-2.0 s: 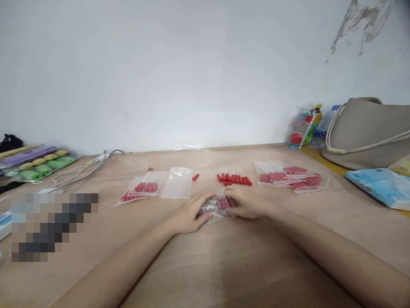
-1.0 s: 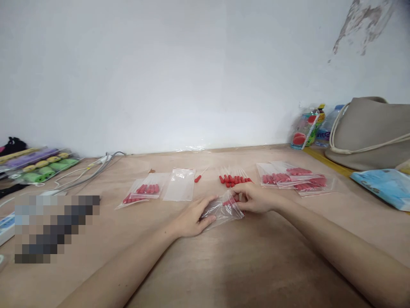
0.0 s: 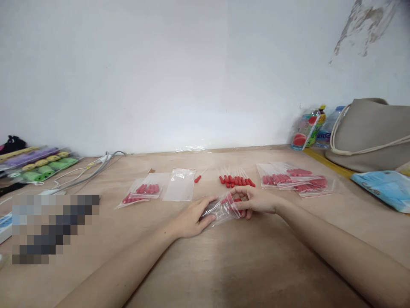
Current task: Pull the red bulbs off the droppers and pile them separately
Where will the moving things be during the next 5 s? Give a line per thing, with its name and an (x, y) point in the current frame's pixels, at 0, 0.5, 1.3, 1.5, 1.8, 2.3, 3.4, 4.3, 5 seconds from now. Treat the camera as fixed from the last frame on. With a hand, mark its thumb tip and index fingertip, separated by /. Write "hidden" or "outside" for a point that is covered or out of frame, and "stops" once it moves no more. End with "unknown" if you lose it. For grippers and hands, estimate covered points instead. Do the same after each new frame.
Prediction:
clear zip bag: (220, 210) (219, 208) (208, 218) (208, 218) (208, 218) (208, 218) (209, 222) (213, 224) (175, 190)
bunch of red-bulb droppers: (236, 201) (245, 177) (225, 179) (220, 180) (221, 180) hidden hidden hidden hidden
bunch of red-bulb droppers: hidden (225, 211) (225, 211) (225, 211) (225, 211) (221, 213) (243, 174) hidden hidden
left hand: (214, 217)/(220, 198) (211, 215)/(216, 198) (203, 178)/(204, 176) (208, 178)/(209, 175) (210, 181)/(209, 175) (209, 189)/(210, 190) (218, 244)/(220, 206) (211, 216)/(214, 201) (169, 178)/(168, 174)
right hand: (230, 207)/(226, 201) (252, 174)/(250, 173) (215, 180)/(216, 180) (227, 180)/(224, 182) (233, 202)/(232, 200) (228, 217)/(225, 215) (238, 173)/(241, 175) (227, 217)/(226, 209) (229, 213)/(227, 212)

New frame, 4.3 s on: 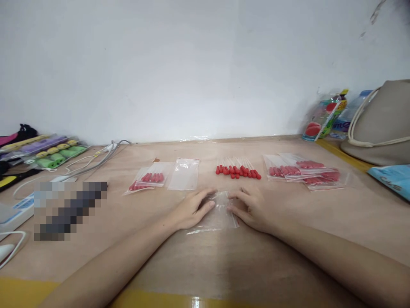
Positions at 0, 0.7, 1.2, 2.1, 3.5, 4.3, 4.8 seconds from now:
clear zip bag: (217, 214) (179, 179) (177, 182) stops
clear zip bag: (155, 175) (155, 175) (149, 167) (213, 191) (215, 187) (219, 199) (217, 195)
left hand: (215, 205)/(218, 190) (173, 168)/(172, 163) (145, 163)/(139, 165) (223, 206)/(215, 197) (222, 197)/(221, 200) (217, 185)/(214, 191) (218, 167)/(217, 166)
right hand: (231, 207)/(230, 199) (233, 203)/(231, 202) (234, 203)/(231, 202) (229, 199)/(225, 202) (226, 197)/(225, 199) (237, 208)/(236, 212) (237, 196)/(233, 196)

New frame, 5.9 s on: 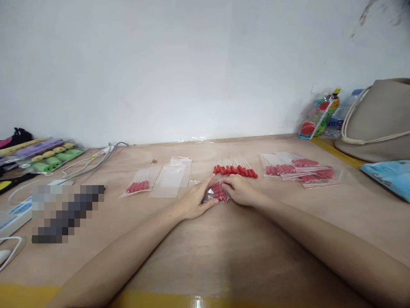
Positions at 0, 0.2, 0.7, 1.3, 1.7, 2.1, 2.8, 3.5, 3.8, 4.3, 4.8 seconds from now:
bunch of red-bulb droppers: hidden hidden (224, 188) (236, 181) (251, 146) (240, 172) hidden hidden hidden hidden hidden
dropper with red bulb: hidden hidden hidden (234, 191) (234, 191) (234, 191) (234, 189) (253, 173) (254, 174) (254, 174) hidden
dropper with red bulb: hidden hidden hidden hidden hidden hidden (255, 160) (255, 160) (255, 159) (258, 171) (259, 173)
left hand: (217, 201)/(215, 174) (216, 201)/(215, 176) (217, 201)/(216, 179) (216, 201)/(216, 182) stops
right hand: (224, 184)/(221, 190) (223, 187)/(219, 185) (221, 191)/(223, 190) (235, 177)/(236, 173) (254, 146)/(254, 142) (240, 170)/(233, 167) (237, 191)/(234, 190) (250, 162)/(253, 166) (257, 161)/(259, 162) (257, 168)/(263, 173) (229, 190)/(224, 187)

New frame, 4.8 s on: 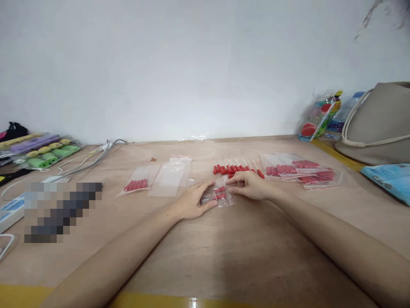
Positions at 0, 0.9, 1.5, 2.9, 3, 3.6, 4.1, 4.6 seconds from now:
clear zip bag: (217, 194) (217, 194) (220, 191) (186, 188) (182, 180) (174, 176) stops
clear zip bag: (138, 181) (138, 181) (138, 181) (138, 181) (138, 181) (141, 180) (155, 170) (222, 200)
bunch of red-bulb droppers: (220, 193) (226, 195) (238, 176) hidden hidden hidden hidden hidden
left hand: (217, 202)/(217, 182) (217, 204)/(218, 184) (216, 203)/(218, 183) (188, 175)/(185, 171) (182, 169)/(178, 165) (149, 175)/(138, 167) (162, 164)/(160, 151) (230, 199)/(233, 182)
right hand: (229, 190)/(224, 187) (226, 200)/(233, 196) (241, 175)/(238, 174) (235, 192)/(232, 191) (235, 195)/(233, 195) (232, 201)/(225, 199) (235, 197)/(228, 192) (236, 206)/(232, 204)

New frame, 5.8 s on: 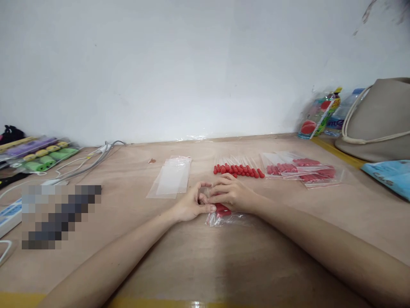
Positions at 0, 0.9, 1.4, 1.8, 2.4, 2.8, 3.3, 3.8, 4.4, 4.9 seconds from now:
clear zip bag: (224, 214) (228, 217) (230, 212) (230, 205) (228, 200) (229, 200) (228, 199) stops
bunch of red-bulb droppers: hidden hidden hidden (222, 194) (222, 194) (218, 195) (215, 191) (213, 191) (211, 179) (211, 170)
left hand: (217, 209)/(212, 188) (216, 202)/(213, 184) (208, 197)/(209, 196) (209, 197)/(218, 197) (220, 205)/(221, 195) (218, 202)/(223, 194) (212, 196)/(218, 190) (213, 196)/(215, 192) (197, 163)/(200, 162) (206, 168)/(207, 165)
right hand: (212, 202)/(207, 203) (214, 200)/(212, 202) (222, 196)/(218, 195) (240, 215)/(240, 202) (239, 202)/(234, 196) (239, 202)/(234, 196) (238, 204)/(231, 194) stops

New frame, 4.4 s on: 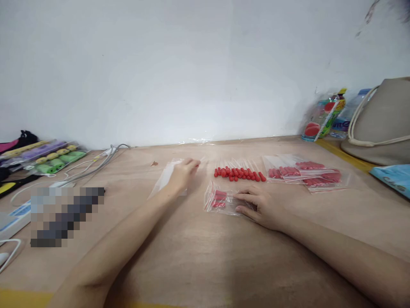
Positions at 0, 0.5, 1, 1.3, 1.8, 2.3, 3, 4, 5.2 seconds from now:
clear zip bag: (225, 201) (225, 201) (225, 206) (227, 207) (224, 206) (223, 204) (223, 204) (224, 210) (184, 164)
zip bag of red droppers: (309, 165) (309, 165) (309, 165) (309, 165) (309, 165) (309, 165) (309, 165) (309, 165) (298, 159)
bunch of red-bulb droppers: (211, 182) (211, 174) stops
bunch of red-bulb droppers: (220, 200) (220, 200) (220, 200) (217, 205) (211, 199) (173, 156) (201, 174) stops
left hand: (197, 166)/(201, 165) (206, 171)/(208, 168) (220, 211)/(222, 199) (217, 210)/(217, 209) (210, 204)/(212, 196) (174, 162)/(174, 154) (203, 177)/(203, 166) (211, 225)/(222, 204) (172, 169)/(168, 165)
right hand: (239, 208)/(232, 197) (239, 209)/(232, 198) (241, 211)/(232, 207) (241, 212)/(230, 202) (240, 211)/(230, 199) (241, 211)/(231, 202) (241, 211)/(230, 202) (244, 224)/(230, 202) (296, 152)/(290, 150)

